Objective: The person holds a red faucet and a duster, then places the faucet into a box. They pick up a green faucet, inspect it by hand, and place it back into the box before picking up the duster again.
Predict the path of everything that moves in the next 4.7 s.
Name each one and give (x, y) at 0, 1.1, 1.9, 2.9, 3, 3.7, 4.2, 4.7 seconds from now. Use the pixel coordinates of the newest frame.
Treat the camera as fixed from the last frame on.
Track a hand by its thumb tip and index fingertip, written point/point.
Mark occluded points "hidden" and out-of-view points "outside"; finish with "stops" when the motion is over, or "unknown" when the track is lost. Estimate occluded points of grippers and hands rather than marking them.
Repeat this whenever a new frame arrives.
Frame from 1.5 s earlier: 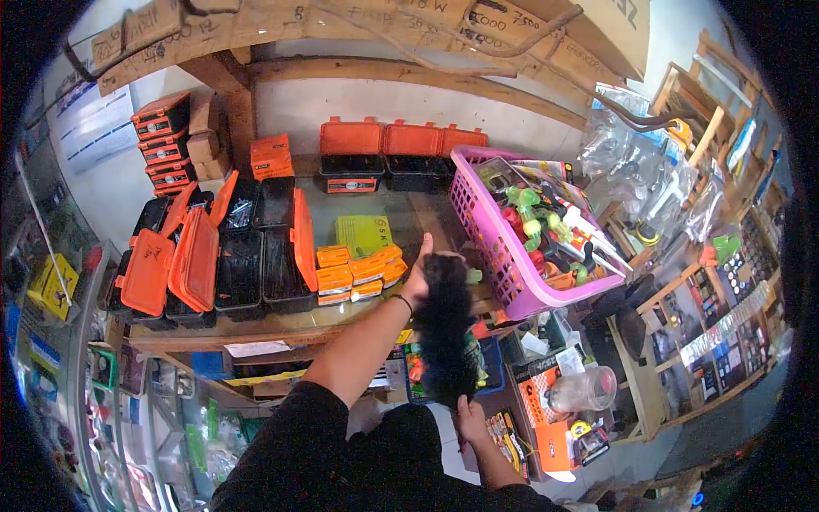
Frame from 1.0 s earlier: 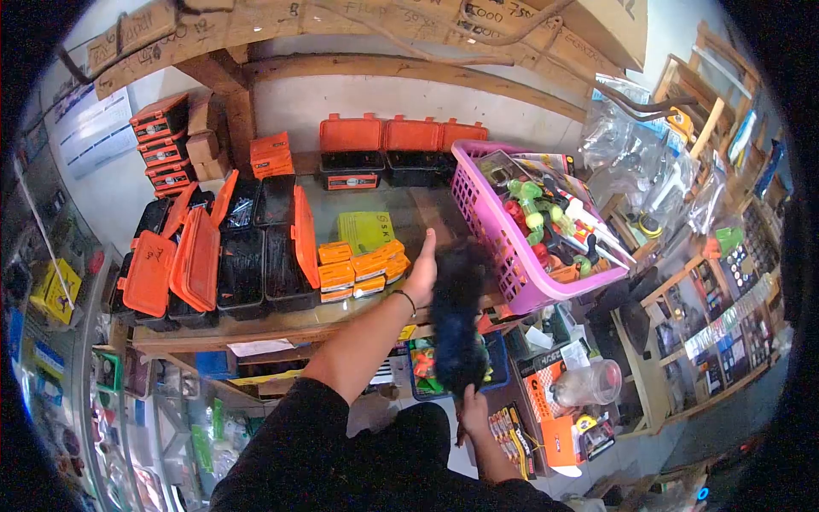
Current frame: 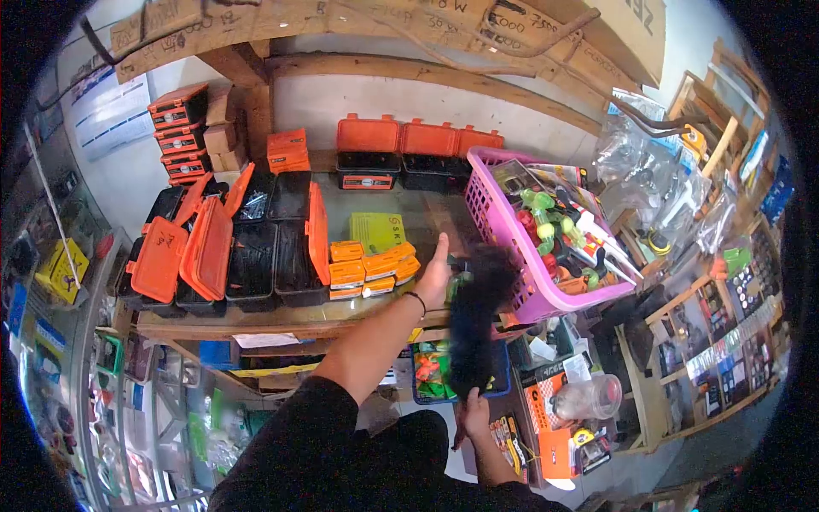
black feather duster: (477, 326) (484, 329) (456, 331) (475, 323) (449, 329) (461, 328) (471, 324) (475, 323)
green plastic faucet: (459, 274) (459, 274) (484, 271) (458, 271) (473, 268) (459, 272) (449, 275) (456, 273)
right hand: (471, 388)/(460, 412) (471, 388)/(462, 409) (473, 390)/(471, 413) (483, 383)/(482, 405) stops

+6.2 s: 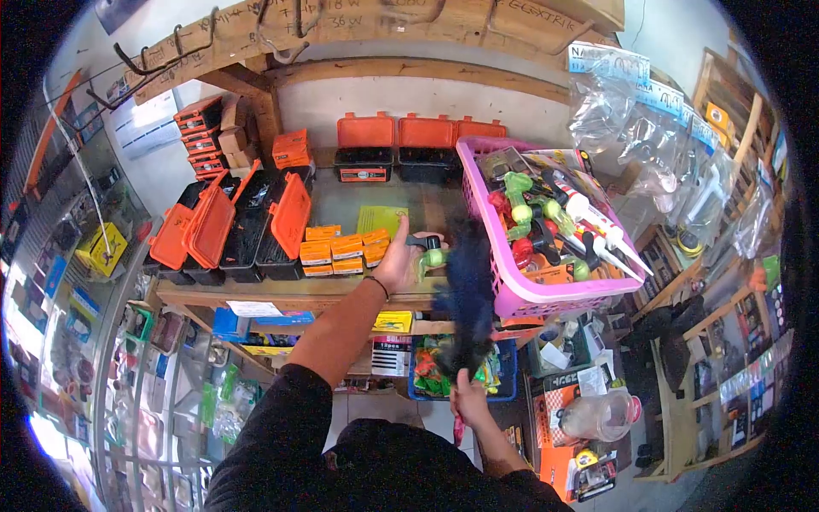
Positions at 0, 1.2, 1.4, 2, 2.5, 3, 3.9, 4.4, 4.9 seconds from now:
black feather duster: (470, 305) (459, 310) (436, 314) (467, 309) (458, 308) (452, 313) (456, 321) (455, 319) (444, 325)
green plastic faucet: (431, 255) (429, 256) (455, 253) (429, 256) (429, 257) (423, 257) hidden hidden hidden
right hand: (463, 370)/(456, 399) (463, 378)/(460, 406) (466, 376)/(461, 404) (461, 378)/(456, 408) (451, 381)/(446, 409) (456, 384)/(447, 408) (457, 388)/(456, 412) (460, 388)/(457, 409) (443, 393)/(442, 416)

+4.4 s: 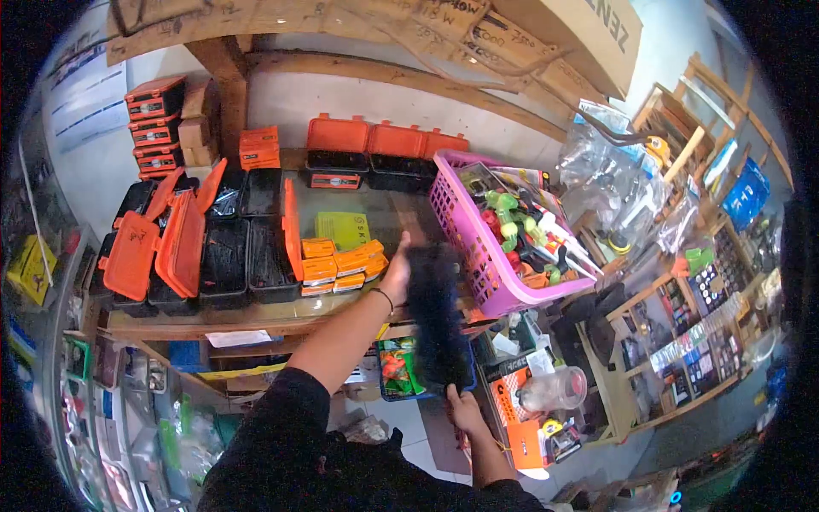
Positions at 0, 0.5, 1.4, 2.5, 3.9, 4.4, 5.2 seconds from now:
black feather duster: (438, 323) (433, 329) (491, 334) (343, 388) (333, 422) (333, 419) (360, 402)
green plastic faucet: hidden hidden (411, 398) (274, 393) (303, 365) (322, 362) (350, 341)
left hand: (406, 232)/(437, 250) (403, 231)/(435, 251) (386, 345)/(413, 364) (241, 363)/(278, 348) (255, 343)/(305, 327) (273, 336)/(323, 325) (303, 318)/(353, 308)
right hand: (455, 384)/(453, 403) (445, 391)/(446, 411) (431, 415)/(431, 411) (398, 444)/(399, 444) (405, 451)/(421, 459) (411, 449)/(420, 461) (426, 436)/(431, 449)

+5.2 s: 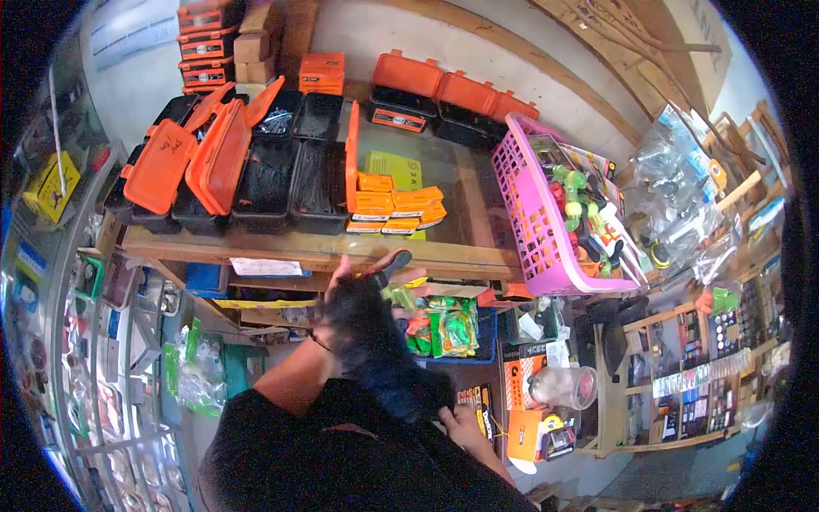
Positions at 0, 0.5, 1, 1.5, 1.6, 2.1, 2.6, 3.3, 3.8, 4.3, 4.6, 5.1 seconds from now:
black feather duster: (381, 356) (438, 318) (466, 302) (489, 289) (485, 289) (453, 284) (450, 285) (467, 283) (450, 282) (468, 285) (452, 281) (454, 278)
green plastic faucet: (395, 289) (429, 264) (457, 243) (479, 226) (477, 225) (496, 232) (494, 231) (498, 234) (500, 237) (467, 229) (505, 226) (509, 226)
left hand: (348, 254)/(406, 253) (432, 221)/(466, 226) (482, 208)/(499, 210) (492, 199)/(501, 209) (491, 200)/(499, 210) (482, 185)/(497, 208) (478, 178)/(503, 214) (482, 179)/(503, 216) stops
right hand: (442, 405)/(443, 420) (461, 386)/(457, 410) (467, 370)/(461, 392) (474, 356)/(468, 379) (482, 354)/(475, 378) (478, 350)/(474, 372) (477, 346)/(469, 369) (477, 348)/(472, 370) (472, 346)/(465, 370) stops

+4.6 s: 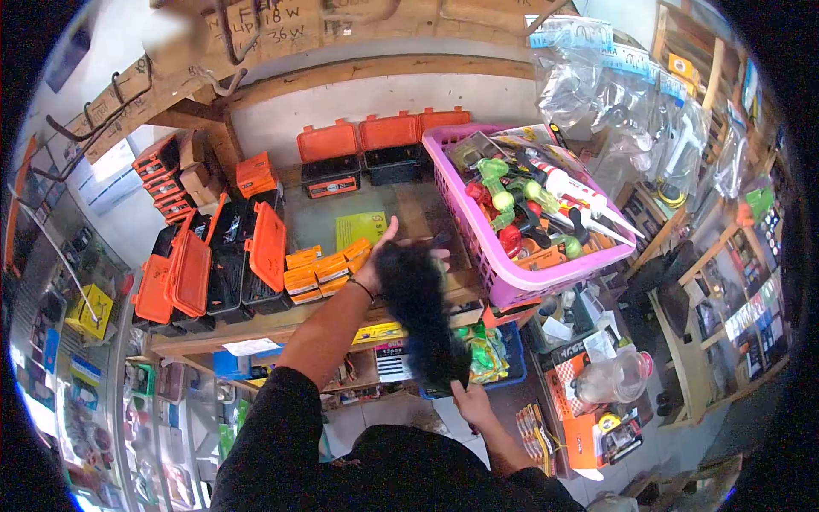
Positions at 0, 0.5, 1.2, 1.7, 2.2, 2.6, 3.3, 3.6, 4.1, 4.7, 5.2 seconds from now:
black feather duster: (421, 317) (422, 314) (456, 307) (462, 306) (467, 303) (441, 314) (452, 304) (408, 321) (428, 317) (429, 313) (421, 312)
green plastic faucet: (439, 250) (440, 249) (414, 260) (414, 260) (415, 260) (401, 265) (408, 264) (421, 263) (438, 251) (436, 254) (434, 257)

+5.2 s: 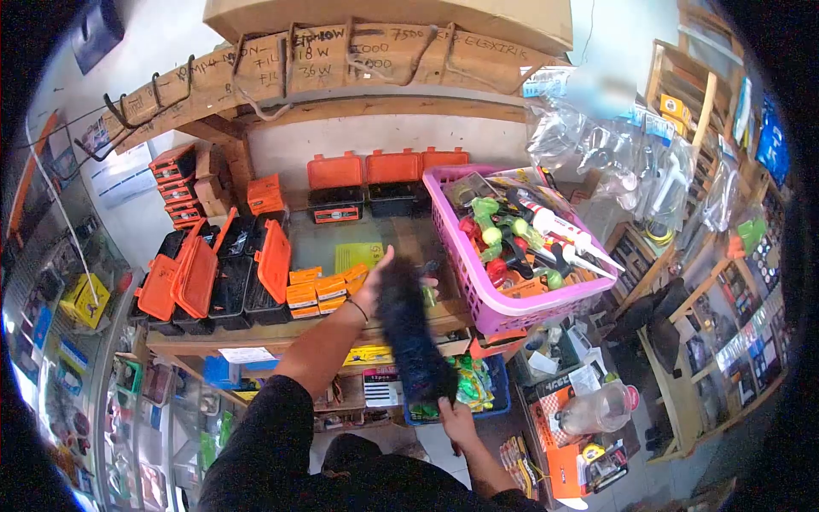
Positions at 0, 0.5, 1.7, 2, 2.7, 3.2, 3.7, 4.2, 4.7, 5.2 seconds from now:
black feather duster: (411, 337) (404, 340) (452, 329) (426, 339) (447, 332) (447, 333) (445, 336) (464, 329) (450, 338) (455, 336)
green plastic faucet: (426, 284) (419, 288) (404, 292) (403, 292) (399, 293) (399, 292) (395, 293) (407, 288) (403, 288) (410, 288)
right hand: (444, 397)/(444, 417) (439, 398)/(440, 419) (439, 398)/(435, 422) (423, 406)/(420, 431) (433, 402)/(428, 428) (440, 403)/(440, 424) (455, 402)/(459, 423) (462, 397)/(463, 421) (441, 404)/(439, 429) (436, 405)/(437, 430)

